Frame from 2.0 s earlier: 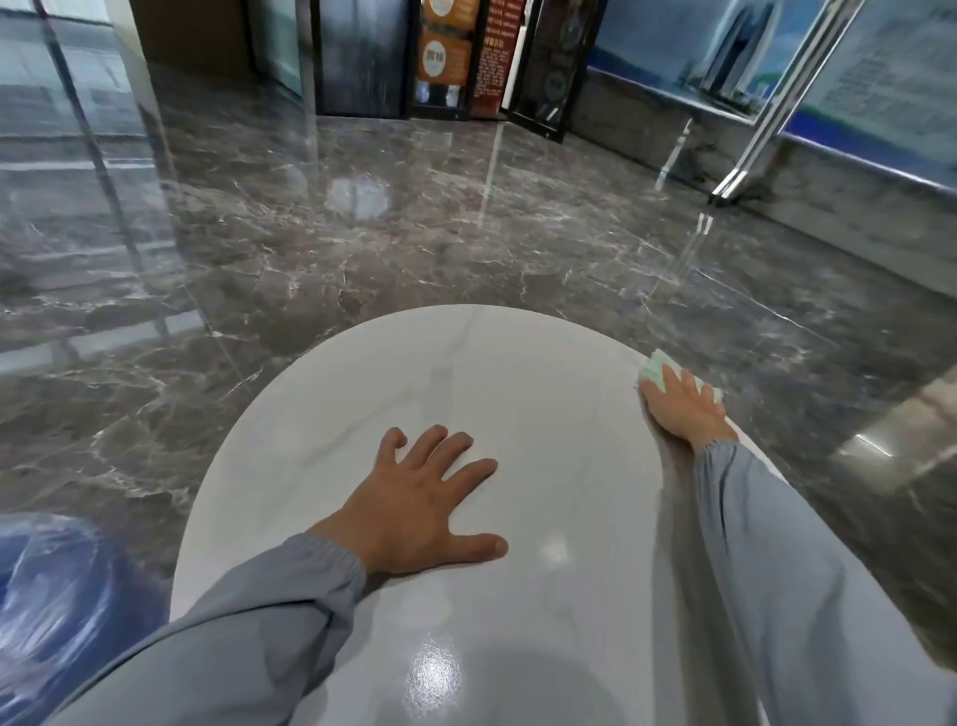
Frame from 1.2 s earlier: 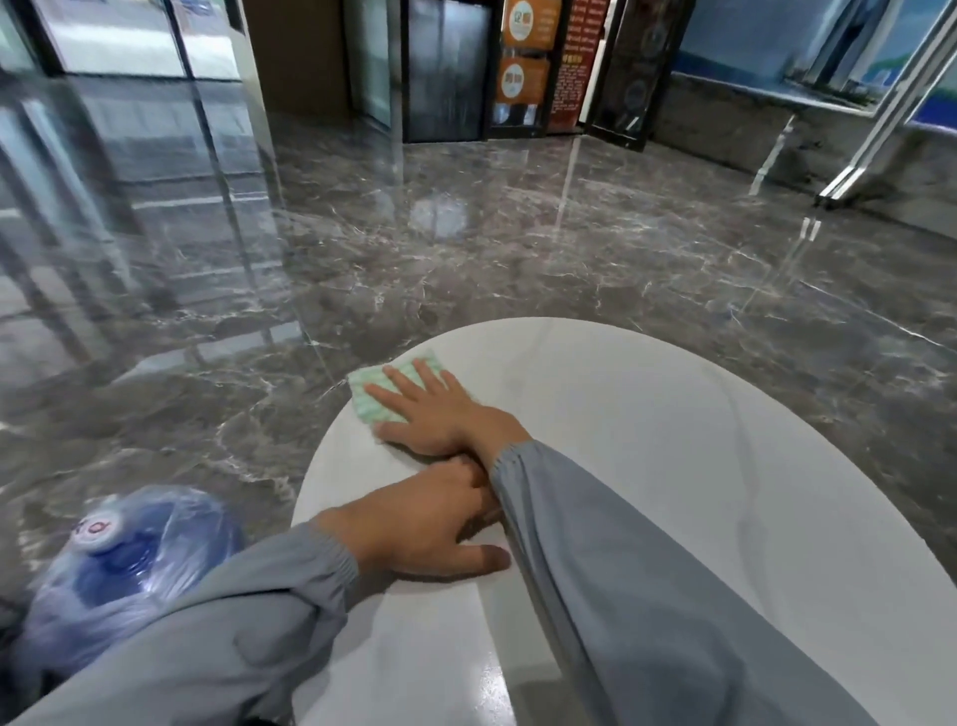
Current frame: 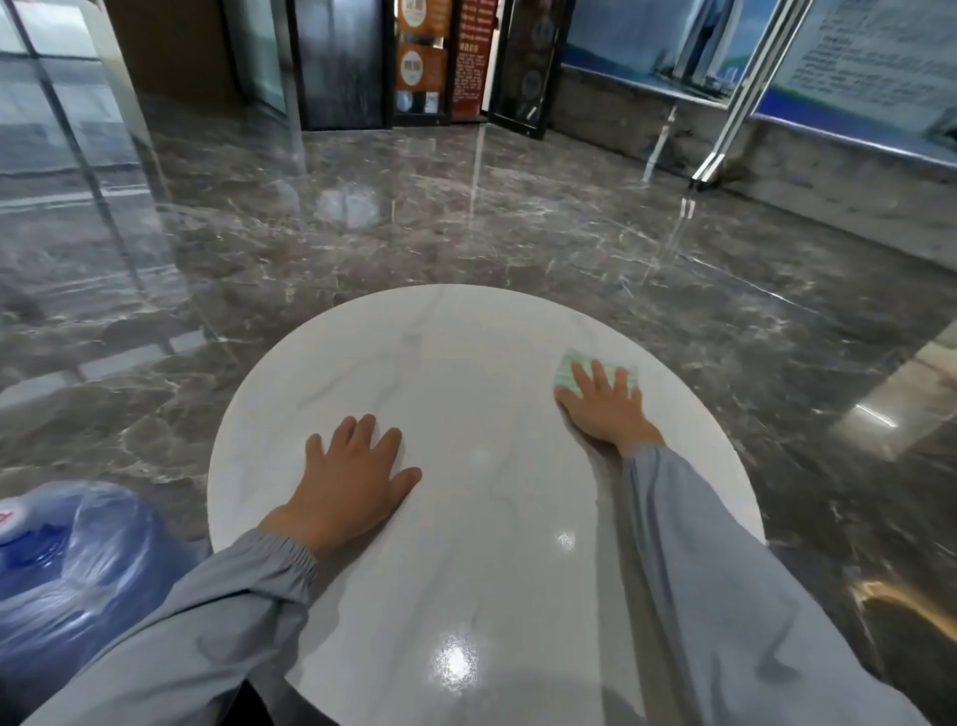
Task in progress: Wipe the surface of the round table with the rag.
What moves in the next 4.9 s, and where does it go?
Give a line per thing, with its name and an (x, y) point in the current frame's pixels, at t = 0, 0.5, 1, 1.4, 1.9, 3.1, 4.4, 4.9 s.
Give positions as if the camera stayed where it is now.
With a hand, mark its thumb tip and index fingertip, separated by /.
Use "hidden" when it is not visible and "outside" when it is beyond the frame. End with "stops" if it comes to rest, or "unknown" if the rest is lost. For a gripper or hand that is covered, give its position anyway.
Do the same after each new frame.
green and white striped rag: (595, 376) (296, 410) (589, 425) (719, 465) (333, 472) (680, 497) (697, 555) (588, 600)
left hand: (414, 467)/(393, 437) (275, 502)/(270, 504) (378, 530)/(377, 523) (399, 542)/(398, 530) (255, 536)/(257, 522) (382, 550)/(387, 541) (384, 618)/(390, 601) (381, 616)/(392, 594)
right hand: (561, 390)/(577, 366) (266, 445)/(272, 404) (557, 443)/(571, 411) (672, 474)/(692, 448) (290, 519)/(302, 458) (644, 518)/(661, 478) (662, 580)/(678, 529) (567, 647)/(570, 569)

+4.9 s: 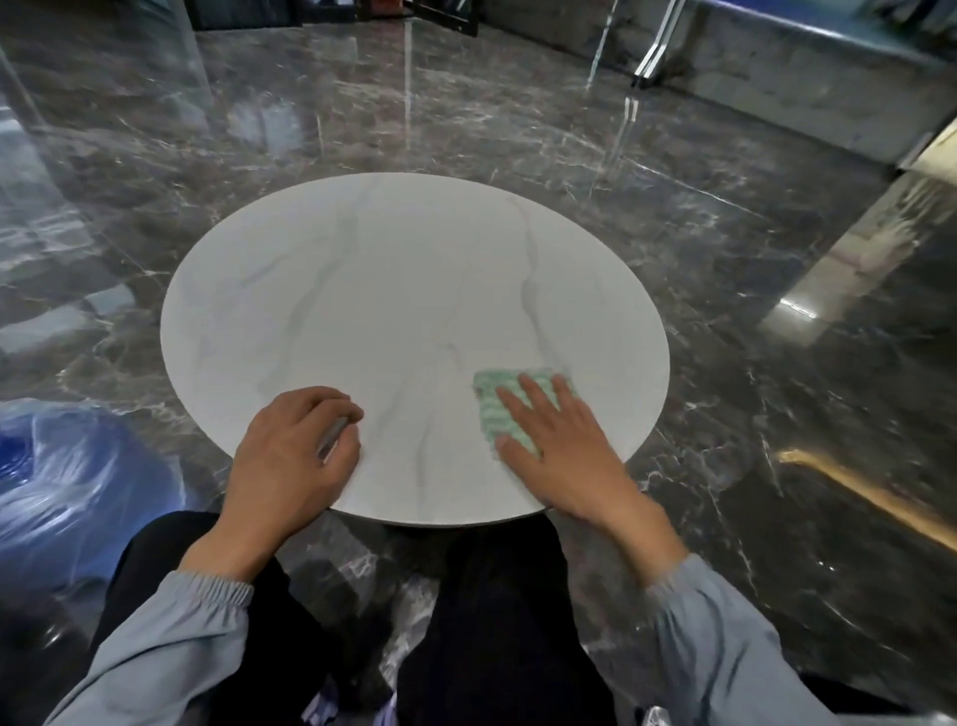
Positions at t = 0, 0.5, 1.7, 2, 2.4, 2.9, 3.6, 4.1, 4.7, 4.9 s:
green and white striped rag: (522, 404) (484, 444) (201, 255) (193, 324) (216, 234) (197, 356) (231, 352) (232, 366) (204, 263) (202, 250)
left hand: (346, 429)/(355, 417) (322, 421)/(329, 415) (184, 368)/(157, 346) (154, 376)/(174, 356) (167, 373)/(196, 364) (160, 381)/(193, 375) (168, 365)/(187, 381) (166, 349)/(183, 379) (168, 352)/(163, 388) (165, 351)/(161, 387)
right hand: (506, 438)/(507, 385) (459, 492)/(454, 427) (184, 279)/(174, 251) (187, 360)/(162, 317) (194, 251)/(196, 226) (185, 392)/(154, 349) (207, 384)/(189, 338) (203, 398)/(185, 350) (176, 281)/(176, 251) (174, 269)/(178, 242)

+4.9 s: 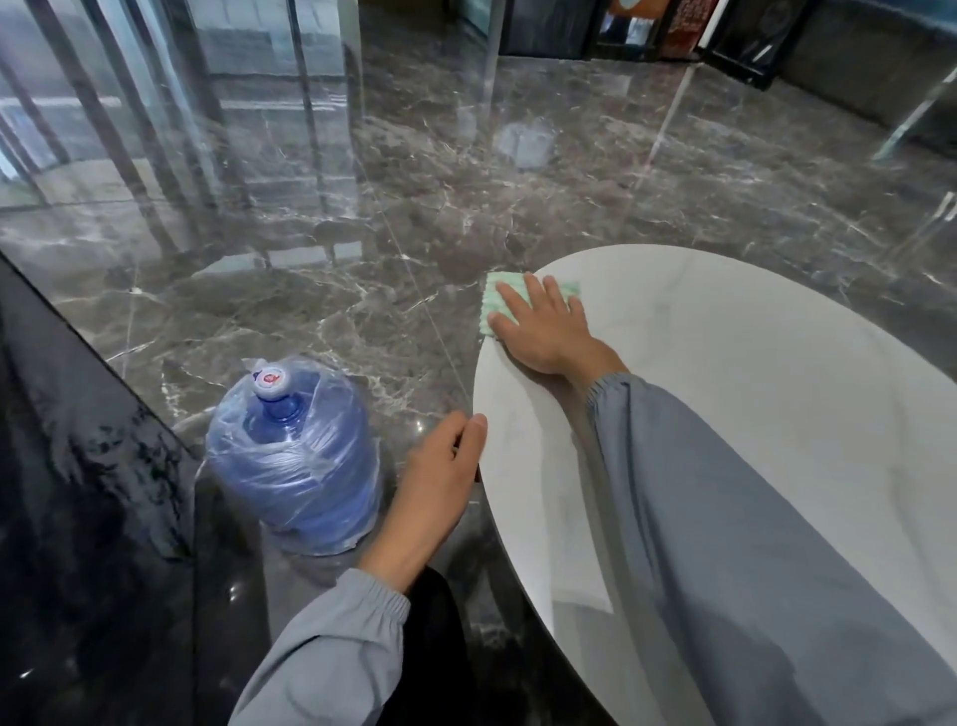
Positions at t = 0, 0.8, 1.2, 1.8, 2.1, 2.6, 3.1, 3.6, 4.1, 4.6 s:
green and white striped rag: (523, 301) (544, 435) (588, 591) (656, 670) (682, 663) outside outside outside outside outside
left hand: (483, 416)/(469, 456) (474, 448)/(500, 465) (482, 475)/(501, 493) (499, 491)/(490, 453) (581, 542)/(560, 509) (627, 583)/(615, 554) outside/(761, 695) outside/(773, 687) outside/(851, 694) outside
right hand: (496, 314)/(502, 284) (507, 460)/(508, 399) (544, 630)/(536, 540) (616, 707)/(610, 602) (624, 681)/(635, 586) outside/(794, 659) outside outside outside outside

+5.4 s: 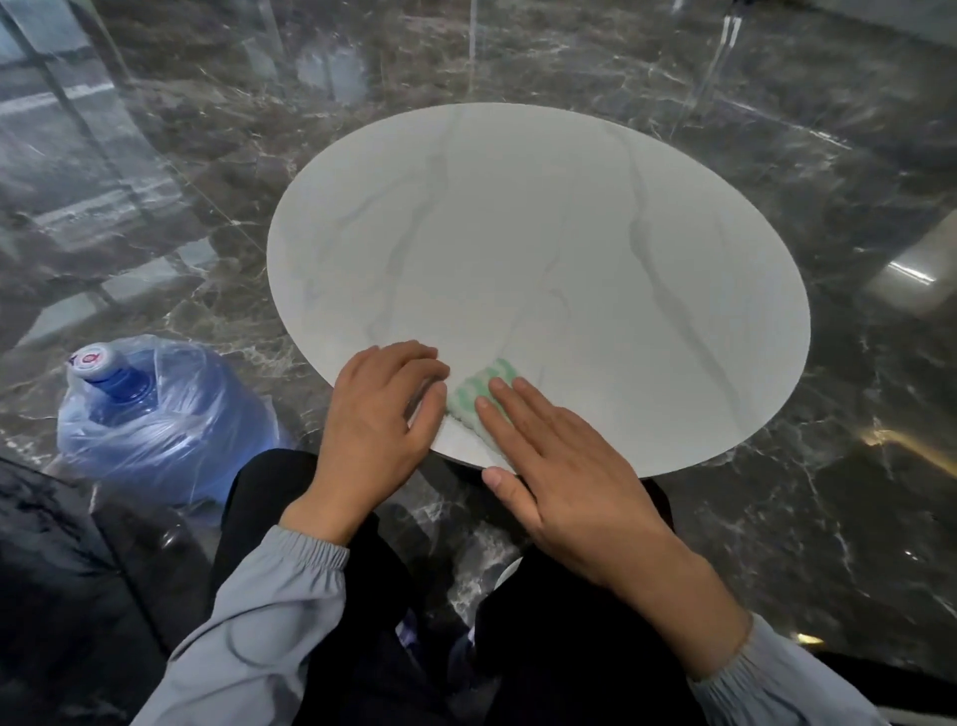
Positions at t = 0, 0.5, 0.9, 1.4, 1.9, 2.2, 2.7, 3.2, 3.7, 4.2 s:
green and white striped rag: (486, 398) (561, 398) (501, 405) (514, 399) (544, 385) (743, 357) (633, 347) (582, 347) (701, 309) (690, 310)
right hand: (490, 469)/(488, 396) (577, 456)/(569, 400) (514, 459)/(513, 407) (533, 452)/(523, 400) (543, 435)/(542, 376) (747, 396)/(747, 345) (657, 393)/(643, 327) (610, 392)/(584, 330) (702, 343)/(696, 296) (713, 351)/(691, 296)

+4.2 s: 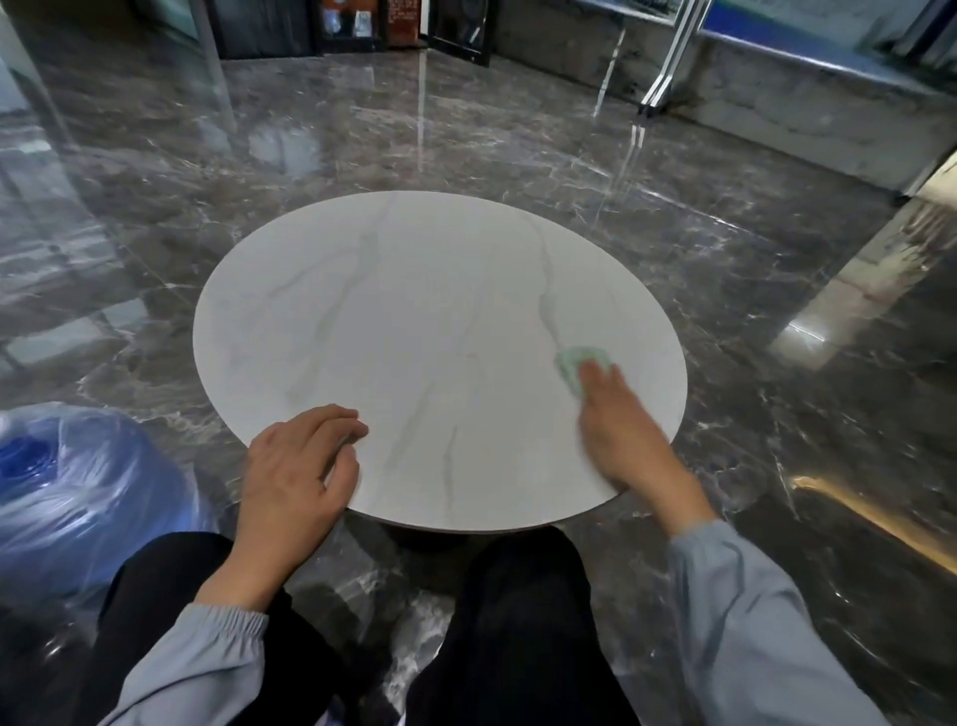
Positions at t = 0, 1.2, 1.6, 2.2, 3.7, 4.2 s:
green and white striped rag: (585, 371) (437, 407) (319, 455) (350, 473) (294, 451) (332, 448)
left hand: (342, 449)/(362, 435) (290, 452)/(297, 421) (278, 463)/(288, 444) (338, 477)/(340, 441) (313, 480)/(331, 443) (347, 480)/(366, 445)
right hand: (605, 406)/(585, 359) (456, 446)/(438, 395) (337, 505)/(307, 450) (315, 520)/(356, 416) (319, 507)/(361, 416) (354, 496)/(375, 402)

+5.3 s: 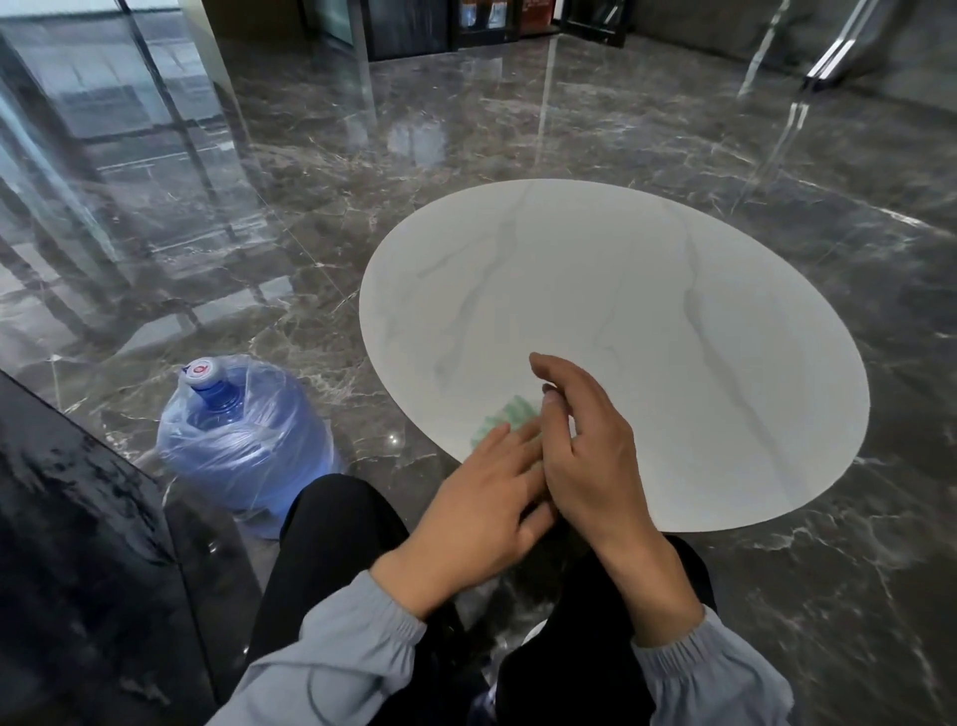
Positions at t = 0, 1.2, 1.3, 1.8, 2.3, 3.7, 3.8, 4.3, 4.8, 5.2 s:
green and white striped rag: (508, 427) (525, 430) (538, 432) (611, 389) (797, 388) (687, 412) (602, 429) (801, 387) (655, 375) (793, 358)
left hand: (560, 501)/(572, 450) (488, 442)/(488, 428) (505, 440)/(508, 428) (542, 450)/(544, 437) (537, 454)/(544, 439) stops
right hand: (558, 397)/(540, 359) (532, 464)/(524, 410) (546, 450)/(537, 398) (637, 421)/(625, 374) (795, 416)/(796, 385) (697, 447)/(694, 402) (609, 460)/(615, 407) (818, 408)/(811, 381) (674, 395)/(673, 357) (797, 374)/(808, 361)

